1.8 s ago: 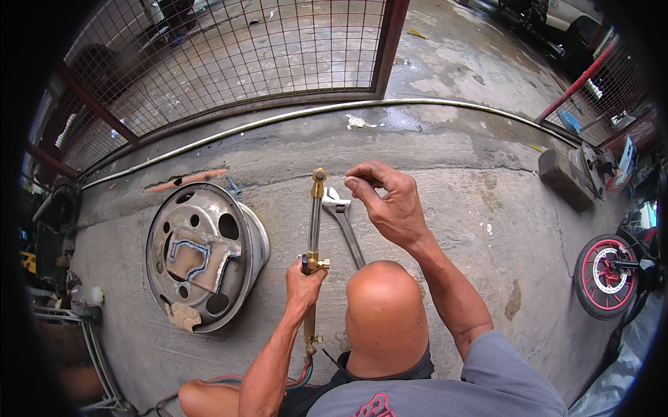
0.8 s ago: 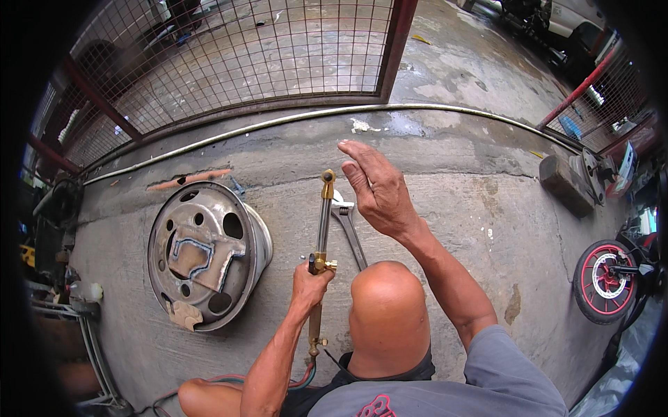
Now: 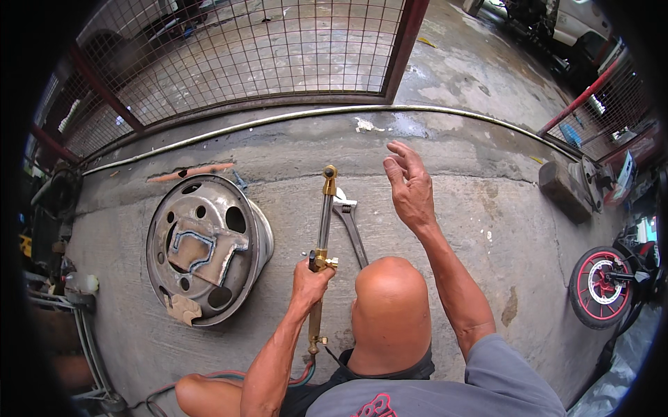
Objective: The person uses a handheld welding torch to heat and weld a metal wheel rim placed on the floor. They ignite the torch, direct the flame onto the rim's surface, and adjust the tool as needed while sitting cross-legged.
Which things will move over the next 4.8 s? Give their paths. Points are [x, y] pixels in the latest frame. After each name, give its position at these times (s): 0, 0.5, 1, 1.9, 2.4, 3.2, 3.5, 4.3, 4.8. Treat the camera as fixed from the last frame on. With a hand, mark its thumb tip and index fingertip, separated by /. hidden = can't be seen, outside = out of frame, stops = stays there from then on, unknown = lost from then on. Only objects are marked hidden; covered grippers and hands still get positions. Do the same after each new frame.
brass cutting torch: [320, 259] [320, 258] [317, 258] [301, 256] [299, 254] [215, 203] [201, 167] [228, 175] [206, 209]
black lighter: [312, 260] [312, 259] [309, 259] [293, 257] [288, 255] [209, 248] [252, 314] [273, 343] [138, 273]
left hand: [332, 269]/[326, 275] [331, 269]/[324, 275] [329, 268]/[322, 275] [316, 266]/[312, 270] [316, 263]/[313, 261] [211, 263]/[243, 231] [252, 306]/[272, 297] [284, 328]/[294, 322] [151, 269]/[152, 273]
right hand: [385, 162]/[388, 147] [372, 163]/[384, 136] [351, 181]/[352, 145] [406, 202]/[404, 201] [349, 234]/[358, 226] [295, 252]/[239, 278] [235, 183]/[214, 230] [276, 178]/[238, 233] [244, 209]/[230, 266]

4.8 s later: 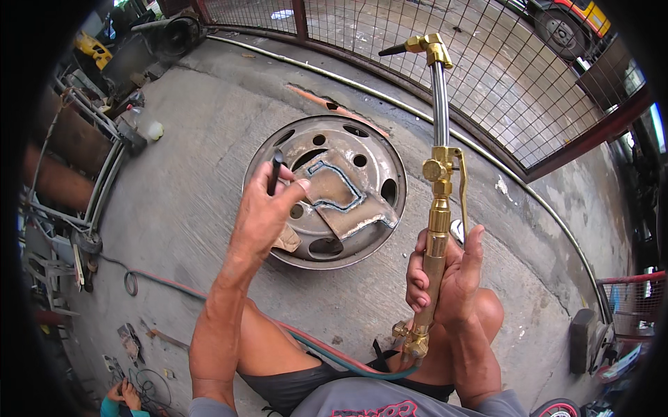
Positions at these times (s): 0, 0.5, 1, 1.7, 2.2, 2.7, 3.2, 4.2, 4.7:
brass cutting torch: [441, 190] [407, 200] [400, 200] [406, 197] [414, 190] [438, 190] [417, 192] [425, 205] [418, 191]
black lighter: [274, 173] [304, 112] [317, 89] [323, 89] [362, 163] [356, 332] [308, 115] [424, 195] [331, 101]
left hand: [300, 182]/[291, 185] [310, 126]/[302, 122] [336, 81]/[323, 109] [338, 80]/[326, 114] [389, 174]/[372, 188] [394, 329]/[398, 319] [321, 131]/[317, 130] [434, 175]/[402, 176] [363, 114]/[348, 134]
right hand: [488, 225]/[419, 249] [457, 232]/[389, 262] [448, 232]/[382, 264] [453, 227]/[388, 259] [461, 224]/[394, 255] [483, 219]/[414, 240] [465, 223]/[396, 254] [464, 222]/[399, 250] [462, 224]/[394, 253]

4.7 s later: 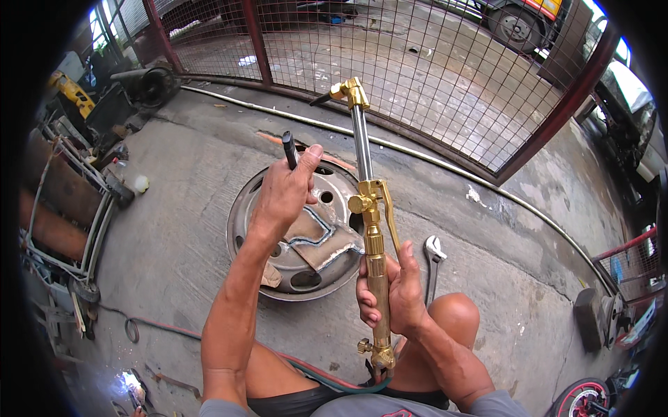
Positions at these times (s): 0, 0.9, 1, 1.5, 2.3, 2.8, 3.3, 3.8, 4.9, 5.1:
brass cutting torch: [372, 217] [369, 221] [368, 221] [377, 213] [372, 221] [357, 202] [339, 232] [336, 240] [338, 246] [341, 249]
black lighter: [290, 150] [294, 131] [294, 130] [316, 220] [342, 360] [328, 270] [328, 247] [318, 230] [314, 237] [316, 239]
left hand: [317, 157]/[309, 176] [310, 123]/[302, 152] [309, 121]/[305, 148] [344, 219]/[343, 240] [371, 354]/[380, 341] [340, 242]/[323, 217] [326, 221]/[309, 233] [319, 219]/[318, 239] [317, 227]/[322, 244] [319, 229]/[325, 248]
right hand: [415, 239]/[360, 274] [414, 241]/[360, 276] [413, 242]/[359, 277] [422, 239]/[367, 272] [413, 235]/[365, 268] [402, 215]/[365, 254] [370, 237]/[346, 274] [361, 240]/[345, 282] [354, 253]/[352, 286] [356, 255]/[353, 288]

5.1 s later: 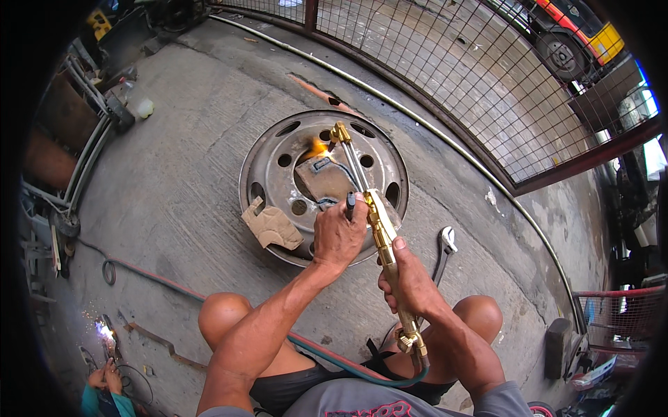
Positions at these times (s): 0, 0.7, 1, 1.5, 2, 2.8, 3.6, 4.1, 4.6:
black lighter: [351, 205] [344, 210] [336, 214] [328, 207] [325, 209] stops
left hand: [360, 195]/[356, 216] [356, 200]/[352, 224] [357, 201]/[367, 228] [348, 197]/[359, 221] stops
right hand: [400, 234]/[381, 267] [395, 244]/[380, 270] [396, 246]/[377, 266] [392, 230]/[371, 260] [388, 234]/[367, 252] stops

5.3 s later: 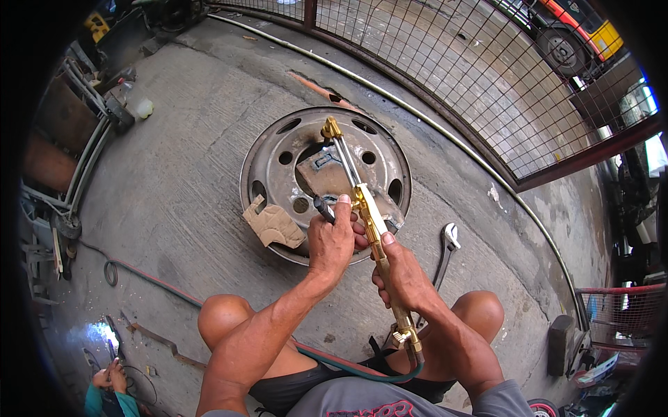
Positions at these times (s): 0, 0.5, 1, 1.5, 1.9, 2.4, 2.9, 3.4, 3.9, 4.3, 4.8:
brass cutting torch: [369, 216] [369, 216] [369, 215] [369, 215] [369, 216] [369, 216] [375, 216] [440, 188] [433, 183] [404, 194] [378, 212]
black lighter: [325, 210] [324, 210] [324, 209] [325, 209] [324, 210] [325, 210] [322, 210] [407, 363] [416, 366] [408, 328] [343, 219]
left hand: [345, 197]/[356, 220] [344, 197]/[357, 220] [345, 197]/[356, 220] [345, 197]/[357, 220] [345, 197]/[356, 220] [346, 197]/[357, 221] [349, 193]/[360, 215] [413, 335]/[428, 314] [431, 343]/[409, 329] [431, 312]/[399, 301] [367, 206]/[351, 206]
right hand: [388, 232]/[369, 249] [387, 233]/[369, 250] [387, 232]/[369, 250] [387, 233]/[369, 251] [387, 232]/[369, 253] [388, 232]/[370, 254] [402, 230]/[375, 261] [487, 218]/[418, 232] [482, 219]/[416, 235] [455, 221]/[399, 247] [416, 225]/[379, 261]

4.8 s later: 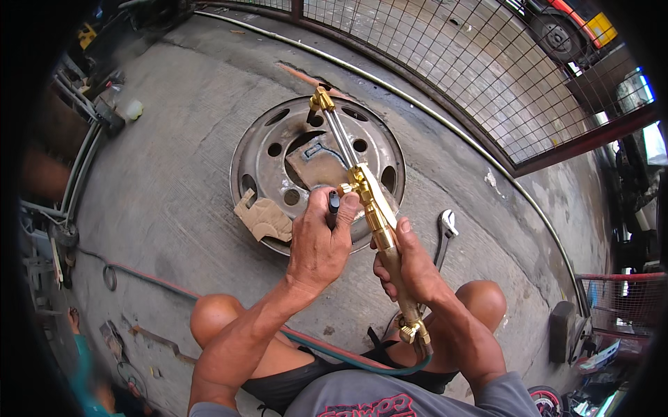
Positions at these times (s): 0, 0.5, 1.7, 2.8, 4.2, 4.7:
brass cutting torch: [369, 200] [388, 185] [396, 200] [505, 194] hidden hidden
black lighter: [333, 208] [368, 266] [370, 220] [408, 377] hidden hidden
left hand: [357, 195]/[341, 196] [394, 254]/[374, 231] [379, 194]/[371, 180] [435, 386]/[422, 363] unknown
right hand: [409, 213]/[374, 251] [433, 207]/[385, 242] [438, 237]/[384, 255] [487, 241]/[477, 260] unknown

